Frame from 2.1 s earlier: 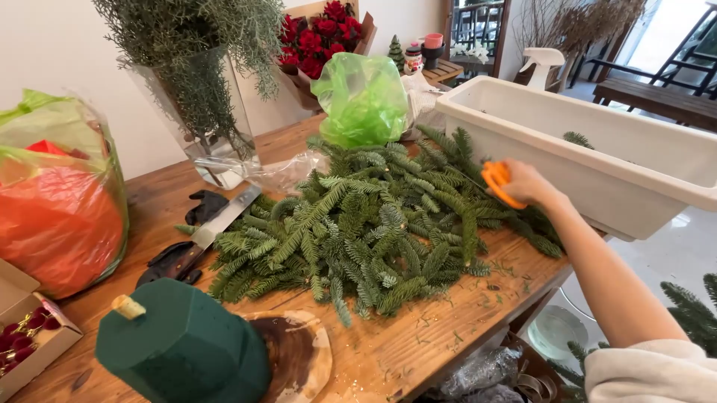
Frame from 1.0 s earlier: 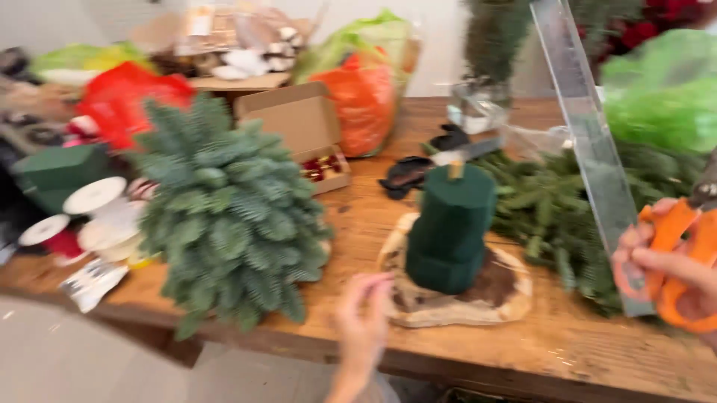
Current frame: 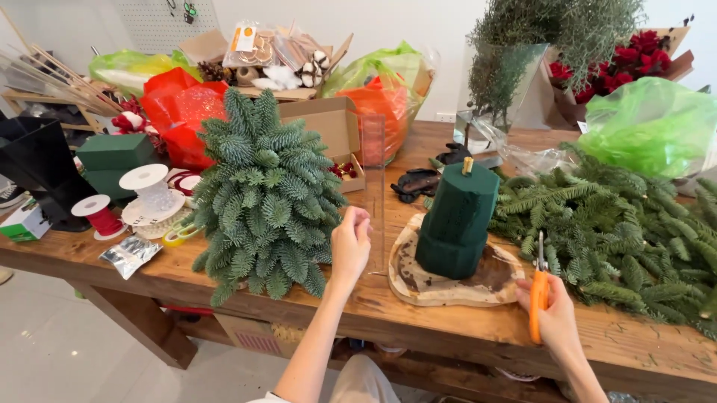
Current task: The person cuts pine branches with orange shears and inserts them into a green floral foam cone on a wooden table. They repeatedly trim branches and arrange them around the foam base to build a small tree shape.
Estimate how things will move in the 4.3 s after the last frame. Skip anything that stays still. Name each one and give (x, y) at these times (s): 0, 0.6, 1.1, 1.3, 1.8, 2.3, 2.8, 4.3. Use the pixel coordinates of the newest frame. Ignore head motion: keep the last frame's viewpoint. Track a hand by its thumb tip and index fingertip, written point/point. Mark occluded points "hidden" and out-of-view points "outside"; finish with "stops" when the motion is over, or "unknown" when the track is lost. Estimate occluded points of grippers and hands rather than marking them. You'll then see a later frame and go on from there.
orange-handled shears: (539, 291) (535, 296) (552, 296) (570, 300) (575, 306) stops
clear plastic ruler: (373, 193) (371, 195) (365, 212) (366, 211) (360, 225) (377, 195) (350, 178) (344, 175)
left hand: (365, 221)/(370, 219) (367, 221)/(371, 221) (361, 224)/(365, 224) (364, 222)/(368, 222) (368, 219)/(366, 211) (375, 205)/(377, 202) (352, 191)/(353, 191) (348, 185)/(350, 186)
right hand: (514, 290)/(529, 275) (511, 294)/(523, 279) (525, 295)/(537, 278) (540, 298)/(552, 281) (558, 297)/(553, 284) (563, 297)/(557, 286) (552, 299)/(560, 288) (549, 299)/(557, 287)

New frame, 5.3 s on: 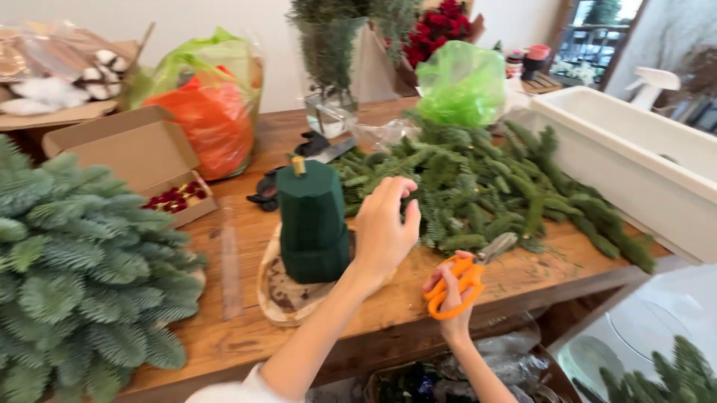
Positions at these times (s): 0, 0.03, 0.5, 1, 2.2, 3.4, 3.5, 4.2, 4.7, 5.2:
orange-handled shears: (463, 279) (474, 277) (543, 246) (540, 249) (535, 247) (539, 249) (538, 249) (538, 244) (543, 221) (499, 223)
small fir sprig: hidden hidden (435, 194) (454, 121) (451, 167) hidden hidden hidden hidden hidden
forked fir sprig: hidden hidden hidden hidden hidden hidden (450, 200) (472, 158) (467, 210) (469, 291)
left hand: (407, 205)/(408, 192) (421, 203)/(417, 188) (439, 181)/(413, 163) (467, 122)/(441, 104) (443, 161)/(438, 149) (451, 193)/(440, 180) (453, 214)/(437, 197) (435, 130)/(439, 134) (490, 258)/(490, 261) (412, 281)/(393, 252)
right hand: (449, 265)/(458, 255) (458, 264)/(468, 254) (528, 234)/(543, 231) (523, 237)/(538, 232) (520, 236)/(534, 231) (522, 239)/(536, 233) (520, 239)/(535, 233) (519, 230)/(537, 226) (519, 203)/(524, 194) (466, 251)/(455, 215)

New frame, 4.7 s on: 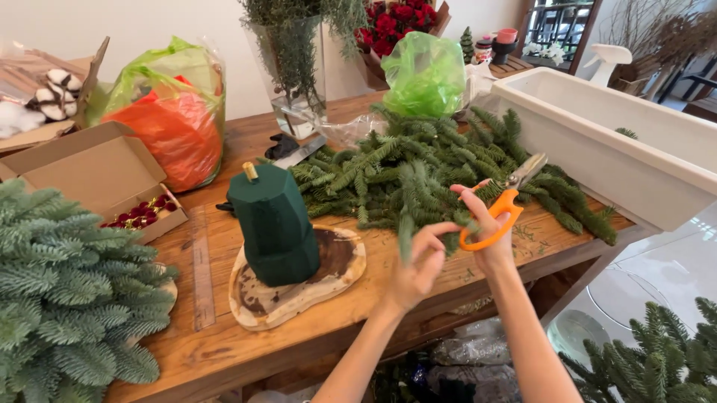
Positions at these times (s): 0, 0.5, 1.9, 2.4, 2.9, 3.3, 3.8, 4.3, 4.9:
orange-handled shears: (501, 208) (447, 216) (448, 373) (446, 375) (466, 366) (500, 304) (499, 228) stops
forked fir sprig: (423, 204) (423, 286) (296, 288) (295, 293) (400, 269) (399, 155) hidden hidden hidden
long-fingered fir branch: hidden hidden hidden hidden hidden hidden (369, 167) (385, 124) (395, 74)
left hand: (444, 251)/(445, 254) (361, 282)/(343, 254) (285, 298)/(268, 279) (285, 303)/(267, 284) (387, 269)/(364, 252) (410, 157)/(390, 147) (382, 202)/(359, 156) (371, 136)/(368, 115) (372, 105)/(358, 75)
right hand: (476, 192)/(482, 183) (416, 246)/(405, 211) (428, 357)/(423, 334) (425, 360)/(423, 340) (447, 346)/(449, 332) (505, 278)/(489, 279) (501, 212)/(493, 214) (503, 208)/(497, 209) (499, 209)/(501, 206)

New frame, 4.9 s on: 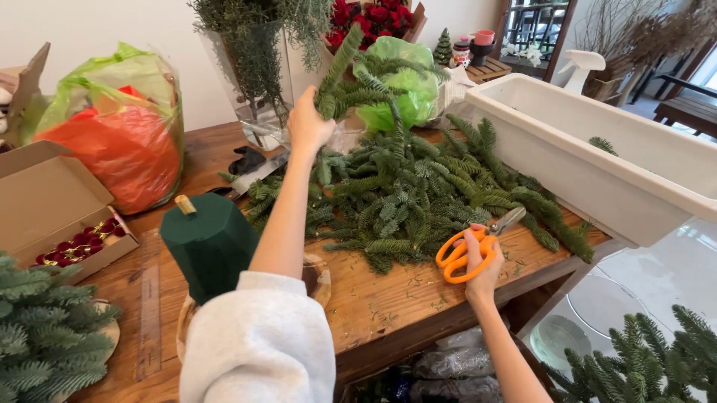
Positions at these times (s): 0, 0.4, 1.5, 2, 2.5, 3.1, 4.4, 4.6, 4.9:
orange-handled shears: (475, 250) (622, 185) outside (568, 178) (510, 189) (633, 199) outside (688, 250) (528, 227)
white plastic planter tub: (592, 154) (592, 154) (598, 97) (508, 96) (471, 114) (584, 84) (638, 180) stops
long-fingered fir branch: (356, 87) (360, 173) hidden hidden hidden hidden hidden hidden hidden
large bushy fir branch: hidden hidden (601, 102) (487, 99) (408, 164) (414, 177) (386, 136) (382, 110) (424, 169)
left hand: (332, 121)/(317, 89) (353, 197)/(331, 158) (375, 166)/(381, 157) (389, 168)/(395, 163) (448, 219)/(431, 180) (371, 198)/(366, 172) (380, 150)/(368, 143) (413, 160)/(394, 137) (453, 206)/(425, 190)
right hand: (469, 231)/(471, 226) (594, 172)/(629, 164) (676, 154)/outside (556, 174)/(577, 151) (499, 188)/(515, 168) (613, 181)/(638, 179) outside unknown

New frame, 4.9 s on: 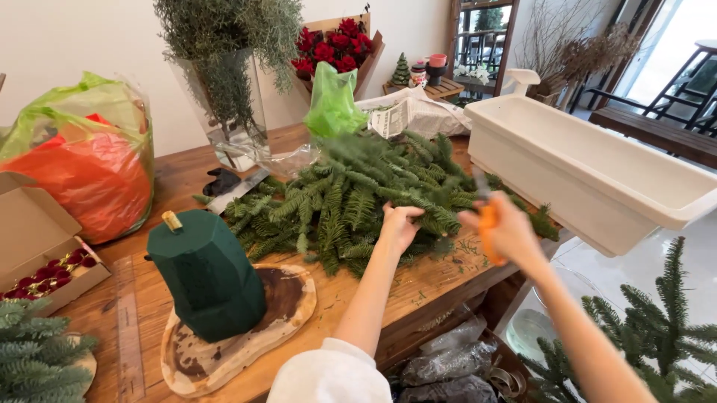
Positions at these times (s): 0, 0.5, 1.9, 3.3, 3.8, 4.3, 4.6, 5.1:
orange-handled shears: (488, 222) (494, 213) (475, 226) (405, 241) (400, 229) (407, 226) (406, 226) (422, 245)
large bushy fir branch: (392, 179) (375, 164) (376, 161) (355, 201) (356, 193) (355, 193) (353, 189) (383, 214)
left hand: (422, 211)/(395, 199) (405, 197)/(378, 197) (442, 227)/(422, 211) (328, 194)/(303, 230) (333, 192)/(305, 219) (333, 189)/(305, 216) (331, 188)/(305, 215) (315, 185)/(303, 216)
right hand: (481, 218)/(495, 213) (472, 200)/(481, 193) (448, 240)/(460, 223) (406, 195)/(377, 243) (412, 186)/(375, 227) (403, 184)/(384, 227) (381, 203)/(387, 228) (415, 219)/(398, 236)

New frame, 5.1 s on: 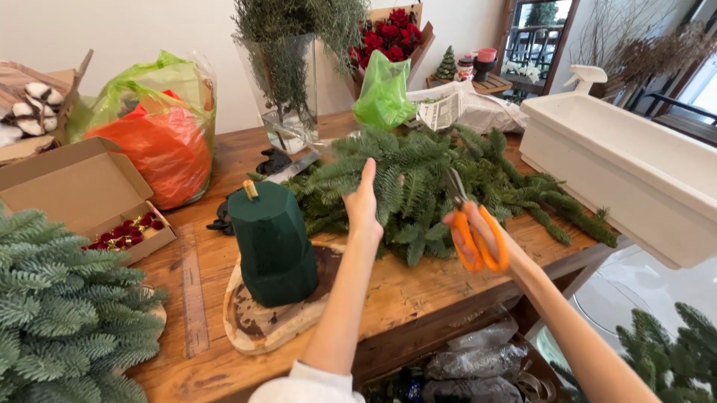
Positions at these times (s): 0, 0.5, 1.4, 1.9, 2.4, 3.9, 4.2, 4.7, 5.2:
orange-handled shears: (473, 229) outside outside outside outside outside outside outside outside
fan-shaped fir cutting: (375, 166) (427, 337) (408, 402) outside outside outside outside outside outside
left hand: (378, 160)/(356, 191) (429, 342)/(418, 323) (418, 401)/outside (455, 402)/(432, 387) outside outside (443, 391)/(444, 390) outside (464, 394)/(454, 396)
right hand: (468, 203)/(447, 220) outside/(473, 399) outside outside outside outside outside outside outside

